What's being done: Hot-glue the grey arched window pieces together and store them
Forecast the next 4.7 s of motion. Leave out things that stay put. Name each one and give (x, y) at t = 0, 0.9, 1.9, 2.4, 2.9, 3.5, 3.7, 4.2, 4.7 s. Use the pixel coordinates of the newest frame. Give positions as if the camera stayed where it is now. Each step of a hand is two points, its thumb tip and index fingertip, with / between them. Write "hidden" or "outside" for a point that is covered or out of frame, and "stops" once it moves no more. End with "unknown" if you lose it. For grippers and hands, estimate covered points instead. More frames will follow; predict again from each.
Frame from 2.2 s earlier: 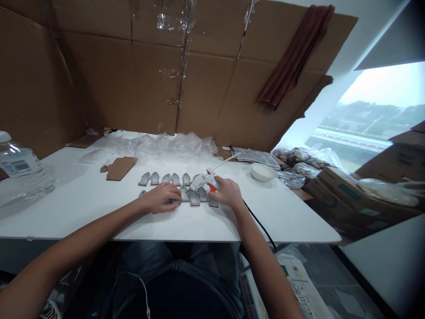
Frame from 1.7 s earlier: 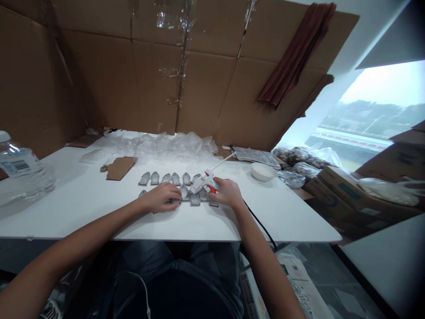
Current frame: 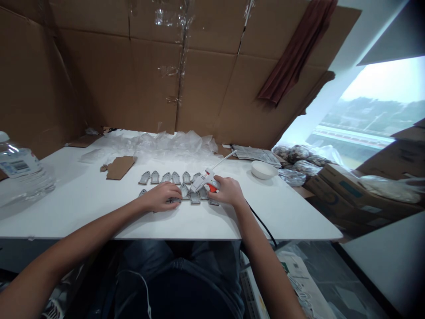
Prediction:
white hot glue gun with red trigger: (205, 181) (204, 175) (202, 174) (202, 173) (196, 178) stops
left hand: (179, 204)/(183, 201) (171, 187)/(173, 187) (175, 192)/(174, 187) (174, 190)/(173, 187) (169, 186)/(174, 186) stops
right hand: (209, 191)/(216, 184) (207, 186)/(216, 181) (205, 185)/(215, 180) (205, 184)/(214, 180) (202, 189)/(208, 183) (202, 189)/(206, 182) (201, 189)/(205, 181) (201, 188)/(207, 181) (203, 188)/(210, 181)

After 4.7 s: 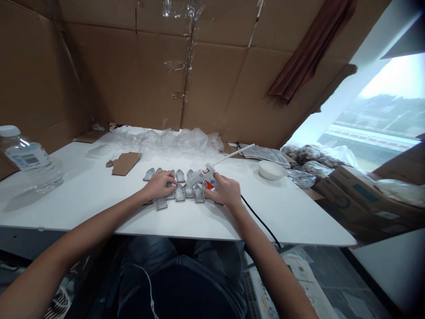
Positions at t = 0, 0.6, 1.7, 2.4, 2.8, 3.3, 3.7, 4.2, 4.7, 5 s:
left hand: (175, 186)/(178, 186) (175, 186)/(178, 186) (175, 186)/(178, 186) (175, 187)/(178, 186) (176, 187)/(178, 187) (176, 189)/(179, 187) (177, 195)/(179, 187) (165, 187)/(170, 184) (169, 190)/(176, 186) (172, 193)/(179, 188)

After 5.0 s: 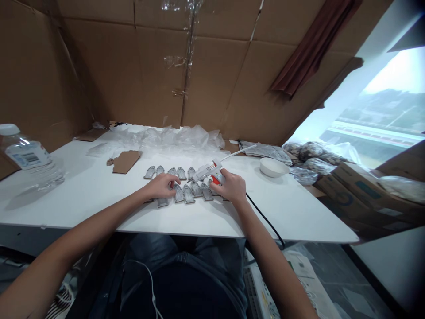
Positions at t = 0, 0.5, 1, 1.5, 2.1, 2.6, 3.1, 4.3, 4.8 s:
white hot glue gun with red trigger: (210, 170) (211, 169) (211, 170) (211, 170) (211, 170) (211, 171) (209, 171) (208, 173) (201, 178)
left hand: (173, 190)/(180, 186) (174, 191)/(180, 187) (179, 196)/(180, 187) (179, 194)/(180, 187) (180, 195)/(180, 187) (177, 194)/(180, 187) (179, 196)/(180, 187) (177, 191)/(180, 187) (174, 190)/(180, 186)

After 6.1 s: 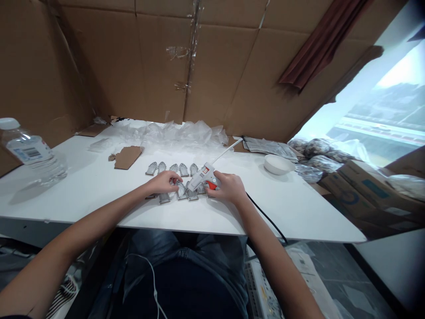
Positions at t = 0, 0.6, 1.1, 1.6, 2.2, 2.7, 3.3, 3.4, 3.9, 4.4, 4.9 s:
white hot glue gun with red trigger: (203, 175) (203, 175) (204, 175) (204, 172) (203, 175) (202, 174) (202, 174) (202, 175) (208, 169) (188, 178) (187, 180)
grey arched window piece: (182, 191) (182, 191) (182, 192) (182, 193) (183, 193) (183, 193) (183, 193) (183, 193) (205, 189) stops
left hand: (177, 188)/(183, 183) (177, 188)/(183, 183) (176, 188)/(183, 183) (178, 189)/(183, 183) (178, 189)/(184, 183) (177, 189)/(184, 183) (178, 189)/(184, 183) (178, 189)/(184, 183) (167, 179)/(172, 174) (162, 219)/(170, 204) (165, 217)/(171, 199)
right hand: (208, 188)/(218, 181) (207, 187)/(217, 181) (209, 185)/(216, 179) (208, 181)/(216, 175) (207, 182)/(214, 177) (207, 181)/(214, 177) (206, 180)/(215, 176) (207, 181)/(215, 177) (211, 174)/(221, 173) (191, 185)/(200, 177) (192, 184)/(198, 178)

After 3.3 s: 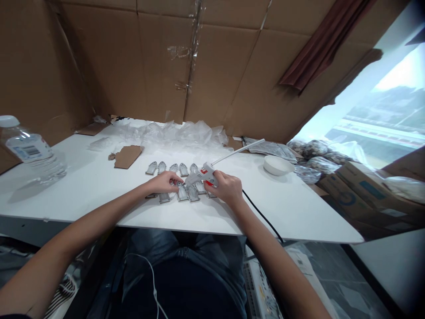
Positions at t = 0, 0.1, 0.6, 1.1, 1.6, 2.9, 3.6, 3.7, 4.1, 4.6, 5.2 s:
white hot glue gun with red trigger: (202, 175) (202, 175) (208, 169) (188, 178) (187, 180) (214, 171) stops
grey arched window piece: (183, 193) (183, 193) (206, 190) stops
left hand: (178, 189)/(184, 183) (178, 189)/(184, 183) (167, 179)/(172, 174) (162, 218)/(169, 204) (165, 217)/(171, 199) (192, 206)/(196, 191) (191, 206)/(197, 191) (191, 206)/(197, 191) (192, 207)/(197, 191) (192, 205)/(197, 195) (191, 205)/(194, 201)
right hand: (206, 181)/(215, 177) (207, 181)/(215, 177) (211, 175)/(220, 173) (191, 185)/(200, 177) (192, 184)/(198, 178) (218, 179)/(225, 175) stops

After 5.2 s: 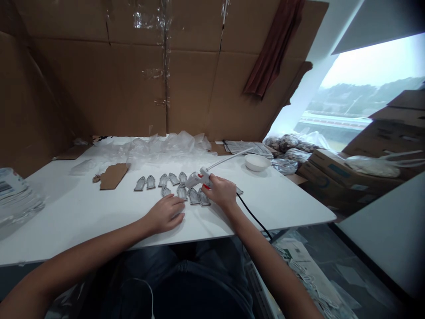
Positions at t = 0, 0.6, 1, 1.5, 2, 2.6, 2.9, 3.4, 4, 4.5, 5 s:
left hand: (183, 214)/(186, 210) (182, 212)/(184, 211) (182, 213)/(184, 211) (182, 213)/(183, 211) (181, 212)/(183, 210) (172, 197)/(169, 188) (175, 202)/(172, 195) (179, 207)/(180, 197) (177, 205)/(177, 193) (177, 204)/(176, 196) (176, 203)/(176, 199)

